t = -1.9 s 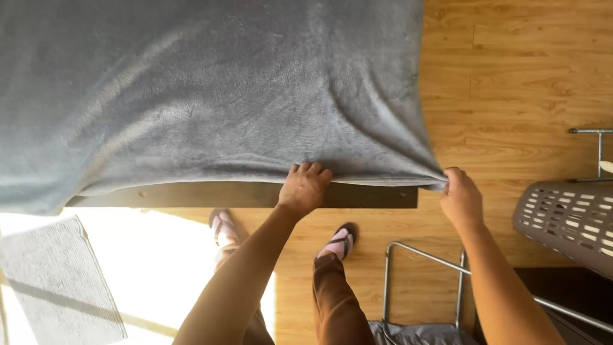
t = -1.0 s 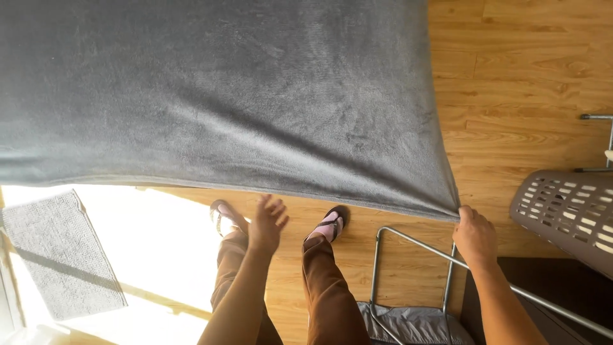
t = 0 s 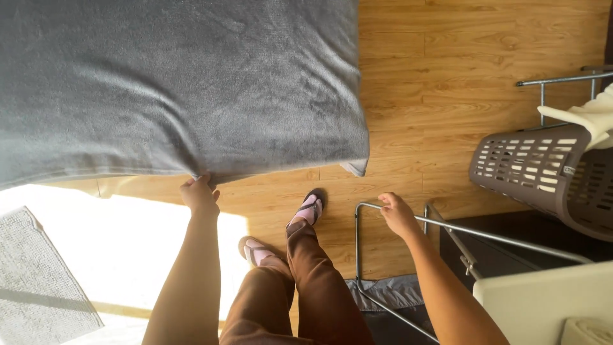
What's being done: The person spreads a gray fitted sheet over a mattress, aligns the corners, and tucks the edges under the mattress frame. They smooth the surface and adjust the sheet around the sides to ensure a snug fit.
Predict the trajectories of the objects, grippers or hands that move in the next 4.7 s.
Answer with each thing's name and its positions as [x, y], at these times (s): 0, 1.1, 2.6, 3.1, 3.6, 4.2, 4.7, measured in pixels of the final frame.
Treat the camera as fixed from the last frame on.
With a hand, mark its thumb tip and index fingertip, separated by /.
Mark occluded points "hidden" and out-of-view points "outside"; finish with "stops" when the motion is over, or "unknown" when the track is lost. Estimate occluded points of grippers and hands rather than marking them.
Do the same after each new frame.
gray fleece sheet: [182, 81] outside outside outside outside outside outside
left hand: [206, 176]/[195, 181] outside/[122, 341] [102, 195]/[109, 200] outside outside outside outside
right hand: [382, 209]/[378, 197] [282, 282]/[281, 265] [213, 167]/[216, 169] outside/[31, 159] [19, 182]/[33, 174] outside outside

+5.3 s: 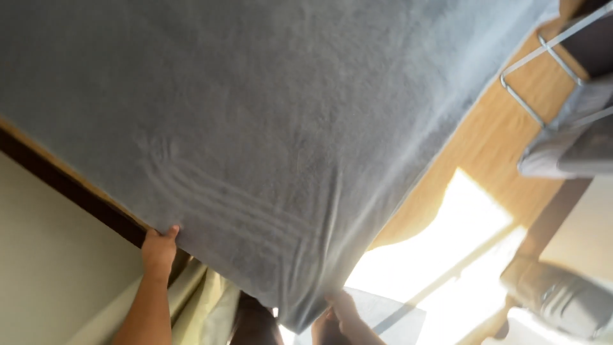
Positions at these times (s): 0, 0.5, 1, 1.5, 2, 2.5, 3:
gray fleece sheet: [287, 101] [253, 82] [242, 79] [222, 70] [236, 75] [216, 73] [192, 43]
left hand: [173, 224]/[162, 233] [117, 253]/[101, 269] [142, 237]/[137, 244] [100, 190]/[111, 198] [84, 180]/[88, 183] [52, 165]/[51, 169] [62, 114]/[28, 116]
right hand: [326, 295]/[328, 297] [334, 313]/[335, 317] [334, 297]/[349, 295] [207, 274]/[200, 234] [231, 285]/[211, 268] [237, 267]/[198, 262] [186, 279]/[187, 260]

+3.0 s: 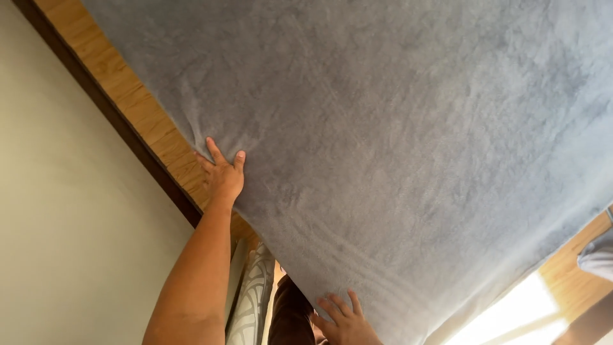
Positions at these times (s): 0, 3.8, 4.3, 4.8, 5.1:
gray fleece sheet: [383, 120] outside outside [406, 196] [364, 150]
left hand: [242, 152]/[208, 142] outside outside outside/[383, 299] [360, 280]/[356, 246]

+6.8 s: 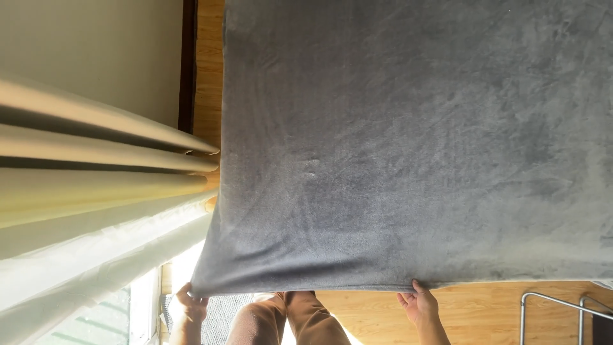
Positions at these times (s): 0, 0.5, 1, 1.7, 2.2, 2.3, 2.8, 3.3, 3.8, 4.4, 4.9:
gray fleece sheet: [417, 129] [414, 143] [396, 140] [395, 159] [381, 154] [381, 155] [385, 165] [390, 164] [384, 172] [385, 162] [428, 159]
left hand: [190, 283]/[191, 277] [213, 266]/[211, 271] [153, 203]/[149, 200] [207, 275]/[204, 268] [160, 252]/[158, 240] [184, 264]/[179, 252] [195, 267]/[194, 255] [295, 282]/[300, 256] [314, 293]/[322, 264] [313, 288]/[327, 262] [421, 278]/[434, 256]
right hand: [413, 280]/[413, 279] [404, 269]/[407, 278] [488, 262]/[481, 245] [407, 262]/[411, 266] [435, 249]/[439, 242] [418, 256]/[423, 251] [418, 261]/[428, 263] [454, 265]/[446, 264] [458, 267]/[460, 266] [477, 273]/[475, 269] [546, 266]/[539, 263]

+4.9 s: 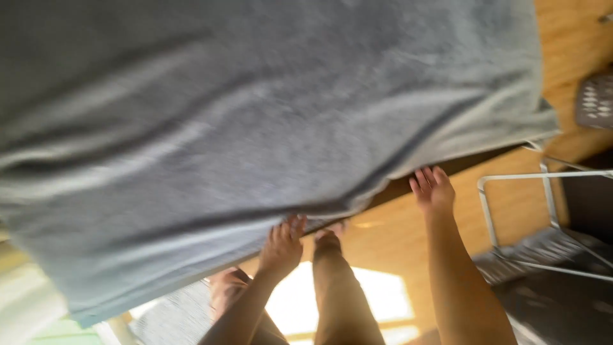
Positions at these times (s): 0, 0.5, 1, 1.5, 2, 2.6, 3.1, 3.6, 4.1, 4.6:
gray fleece sheet: [268, 110] [329, 107] [355, 96] [392, 75] [380, 81] [378, 90] [370, 97] [367, 102] [359, 107] [362, 92]
left hand: [299, 246]/[304, 218] [343, 113]/[327, 80] [340, 73]/[335, 75] [315, 37]/[315, 34] [438, 153]/[433, 147] [469, 178]/[466, 162] [474, 183]/[472, 162] [420, 206]/[410, 178] [451, 199]/[449, 165] [428, 209]/[422, 184]
right hand: [442, 175]/[439, 172] [520, 127]/[513, 129] [526, 90]/[526, 84] [553, 23]/[550, 23] [527, 135]/[524, 123] [545, 131]/[534, 125] [538, 128]/[529, 125] [477, 167]/[464, 154] [501, 174]/[490, 154] [538, 113]/[535, 96]

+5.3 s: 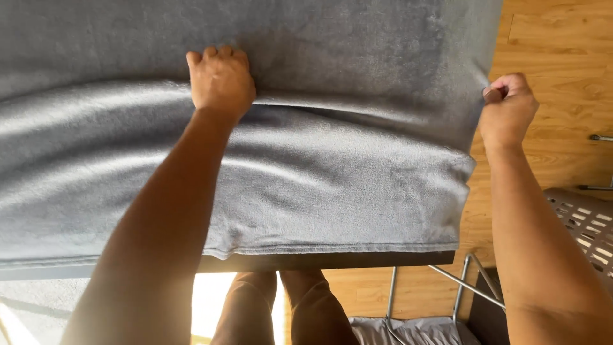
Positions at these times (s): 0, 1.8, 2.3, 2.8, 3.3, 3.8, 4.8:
gray fleece sheet: [259, 115] [129, 121] [53, 119] [37, 123] [19, 126] [126, 136] [39, 126]
left hand: [240, 75]/[237, 68] outside outside unknown
right hand: [495, 93]/[492, 91] [227, 74]/[216, 49] [130, 41]/[117, 5] unknown

